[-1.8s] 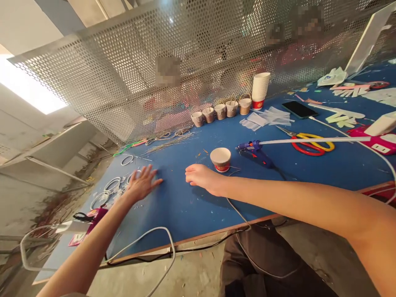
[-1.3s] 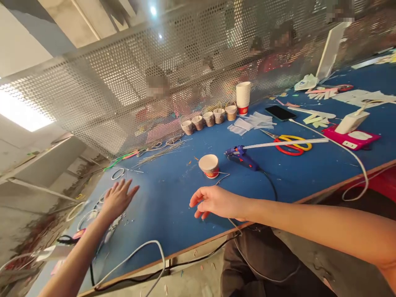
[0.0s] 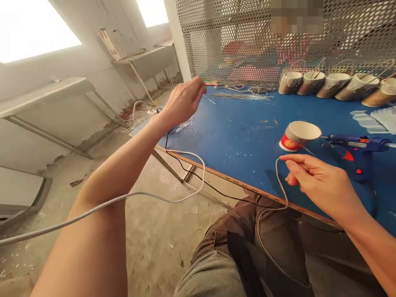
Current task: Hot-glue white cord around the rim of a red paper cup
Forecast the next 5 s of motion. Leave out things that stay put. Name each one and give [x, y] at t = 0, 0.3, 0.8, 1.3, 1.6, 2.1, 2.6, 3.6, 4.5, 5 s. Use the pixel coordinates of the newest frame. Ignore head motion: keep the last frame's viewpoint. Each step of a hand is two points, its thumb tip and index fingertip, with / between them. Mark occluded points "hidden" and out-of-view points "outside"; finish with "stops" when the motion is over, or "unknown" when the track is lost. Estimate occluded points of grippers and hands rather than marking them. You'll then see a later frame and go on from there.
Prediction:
red paper cup: [298, 136] [298, 136] [298, 136] [298, 136] [298, 136] [294, 127] [299, 117] [299, 123] stops
blue hot glue gun: [361, 151] [361, 151] [361, 151] [361, 151] [361, 151] [361, 151] [361, 120] [334, 144] [334, 146] [337, 147]
white cord: [282, 190] [282, 190] [282, 190] [282, 190] [282, 190] [278, 171] [276, 155] [275, 159] stops
left hand: [202, 92]/[206, 95] [161, 121]/[164, 111] [145, 132]/[147, 125] [264, 116]/[269, 116] [290, 136]/[304, 130] [285, 130]/[297, 131] [291, 117]/[294, 116] [294, 123]/[291, 121] [293, 125]/[292, 125] [293, 123]/[290, 125]
right hand: [285, 163]/[277, 162] [277, 169]/[278, 173] [284, 175]/[274, 168] [324, 163]/[312, 158] [332, 167]/[320, 164] [353, 159]/[354, 159] [338, 125]/[330, 131] [317, 148]/[317, 155] [317, 150]/[315, 155] [320, 149]/[320, 156]

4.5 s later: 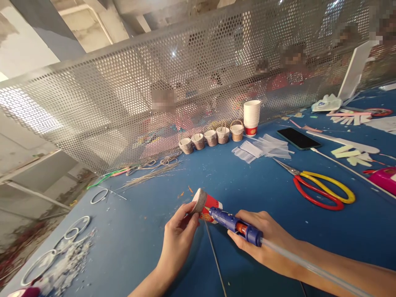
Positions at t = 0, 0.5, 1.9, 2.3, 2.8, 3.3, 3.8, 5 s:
blue hot glue gun: [238, 226] [239, 229] [240, 225] [237, 235] [243, 215] [243, 215] [244, 220] [247, 182]
white cord: [215, 257] [213, 257] [211, 255] [212, 257] [209, 257] [206, 258] [206, 258] [207, 253]
left hand: [199, 213]/[202, 206] [197, 213]/[199, 212] [194, 214]/[197, 215] [196, 213]/[200, 212] [193, 213]/[195, 213] [191, 216]/[191, 216] [190, 214]/[192, 218] [191, 211]/[192, 208]
right hand: [232, 232]/[236, 238] [232, 233]/[239, 239] [231, 232]/[242, 241] [233, 242]/[240, 247] [235, 220]/[249, 234] [235, 224]/[251, 241] [236, 225]/[249, 241] [238, 187]/[241, 197]

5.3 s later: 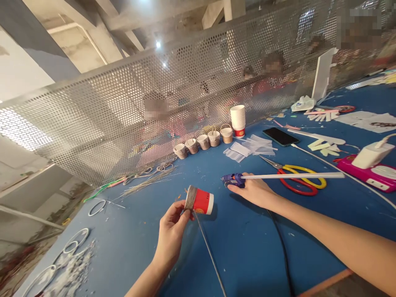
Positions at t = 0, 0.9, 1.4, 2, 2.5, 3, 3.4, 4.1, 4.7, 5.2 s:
red paper cup: [199, 201] [204, 208] [212, 223] [213, 226] [213, 226] [214, 226] [214, 225] [216, 228] [199, 205] [189, 202]
white cord: [210, 252] [249, 272] [252, 277] [252, 277] [246, 275] [245, 277] [244, 277] [245, 278] [223, 263] [256, 272]
left hand: [191, 209]/[193, 205] [199, 219]/[202, 212] [204, 223]/[209, 214] [206, 227]/[210, 218] [205, 228]/[208, 221] [206, 227]/[206, 228] [202, 223]/[208, 229] [202, 224]/[209, 228] [185, 216]/[190, 218] [181, 220]/[187, 222]
right hand: [229, 184]/[233, 185] [211, 220]/[212, 225] [217, 214]/[218, 222] [217, 215]/[219, 223] [218, 217]/[221, 225] [217, 219]/[223, 227] [215, 222]/[221, 230] [217, 219]/[220, 227] [221, 241]/[218, 229] [206, 205]/[206, 224]

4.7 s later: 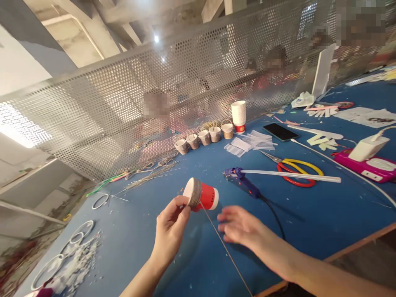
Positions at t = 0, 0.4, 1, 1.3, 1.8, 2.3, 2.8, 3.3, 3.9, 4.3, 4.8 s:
red paper cup: [202, 196] [193, 192] [186, 200] [190, 206] [187, 214] [199, 221] [194, 221] [194, 222] [195, 225] [195, 229] [194, 232]
white cord: [225, 247] [257, 250] [257, 226] [259, 240] [196, 212] [200, 214] [197, 216] [197, 217] [193, 217] stops
left hand: [189, 206]/[194, 208] [186, 208]/[191, 211] [175, 196]/[180, 194] [181, 201]/[186, 200] [182, 210]/[190, 208] [195, 227]/[200, 214] [188, 225]/[192, 220] [186, 225]/[190, 223] [189, 223]/[191, 223] [187, 220]/[190, 225] [186, 222]/[187, 228]
right hand: [224, 227]/[221, 218] [210, 193]/[210, 211] [202, 173]/[201, 179] [198, 189]/[194, 189] [197, 205]/[196, 214] [205, 208]/[203, 216] [204, 213]/[204, 223] [203, 213]/[204, 221] [194, 214]/[199, 222] [194, 215]/[198, 221] [194, 214]/[197, 219]

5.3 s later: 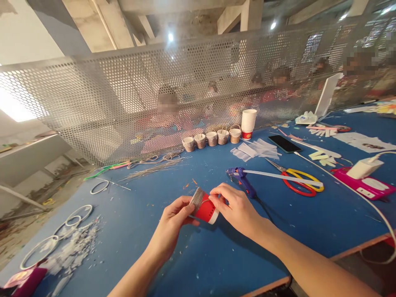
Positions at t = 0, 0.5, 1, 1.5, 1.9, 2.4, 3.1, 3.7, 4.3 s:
red paper cup: [204, 206] [202, 204] [202, 205] [203, 207] [203, 208] [203, 201] [200, 199] [208, 205] [198, 195]
blue hot glue gun: [241, 177] [241, 177] [241, 177] [241, 177] [241, 177] [241, 177] [232, 197] [227, 194] [236, 203]
white cord: [207, 198] [205, 203] [207, 208] [208, 206] [209, 208] [258, 225] [262, 238] [265, 247] [263, 249]
left hand: [196, 203]/[201, 206] [196, 207]/[202, 208] [199, 213]/[206, 213] [199, 215]/[204, 214] [195, 206]/[199, 213] [195, 203]/[201, 203] [193, 201]/[199, 199] [205, 208]/[207, 202] [196, 202]/[196, 198]
right hand: [213, 196]/[211, 200] [210, 202]/[207, 207] [214, 203]/[212, 213] [214, 201]/[214, 210] [221, 192]/[219, 198] [252, 192]/[257, 193] [229, 203]/[232, 207] [221, 202]/[224, 199] [227, 210]/[229, 209]

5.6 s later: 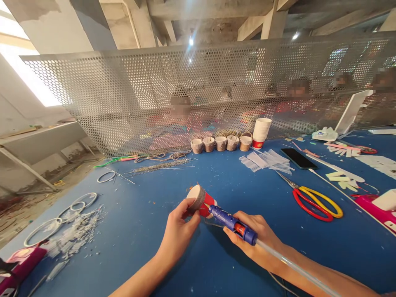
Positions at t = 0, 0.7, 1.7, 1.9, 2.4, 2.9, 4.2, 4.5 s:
red paper cup: [202, 201] [203, 204] [205, 207] [205, 208] [204, 208] [203, 205] [207, 216] [209, 219]
blue hot glue gun: [234, 224] [237, 223] [241, 212] [242, 211] [243, 200] [241, 189] [249, 193] [249, 193]
white cord: [277, 280] [277, 281] [259, 253] [259, 254] [255, 243] [257, 251] [211, 225] [214, 221]
left hand: [200, 211]/[205, 206] [198, 213]/[203, 209] [197, 214]/[200, 212] [197, 214]/[200, 212] [196, 214]/[199, 211] [198, 211]/[201, 203] [203, 225]/[209, 215] [206, 226]/[211, 215]
right hand: [226, 229]/[233, 235] [229, 226]/[235, 233] [234, 216]/[238, 228] [234, 216]/[243, 232] [236, 205]/[246, 224] [238, 192]/[240, 190] [217, 228]/[220, 232] [218, 220]/[219, 230]

